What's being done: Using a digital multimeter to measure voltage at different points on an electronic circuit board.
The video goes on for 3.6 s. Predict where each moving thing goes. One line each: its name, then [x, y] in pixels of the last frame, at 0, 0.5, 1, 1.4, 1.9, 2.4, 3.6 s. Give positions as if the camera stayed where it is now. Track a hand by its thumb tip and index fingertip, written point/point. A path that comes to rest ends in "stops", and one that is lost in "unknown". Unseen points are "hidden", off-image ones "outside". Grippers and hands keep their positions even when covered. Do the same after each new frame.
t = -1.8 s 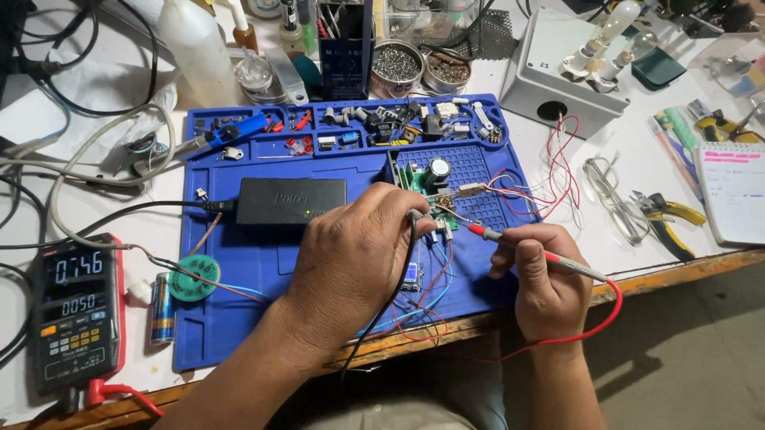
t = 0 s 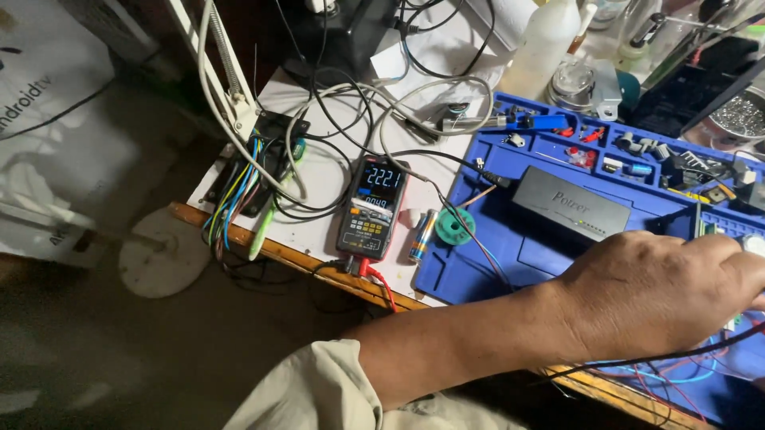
black multimeter probe: hidden hidden outside [741, 309] [723, 300] stops
left hand: [762, 299]/[733, 279] [762, 300]/[736, 278] [760, 300]/[732, 283] [743, 314]/[735, 300] [739, 311]/[726, 301] stops

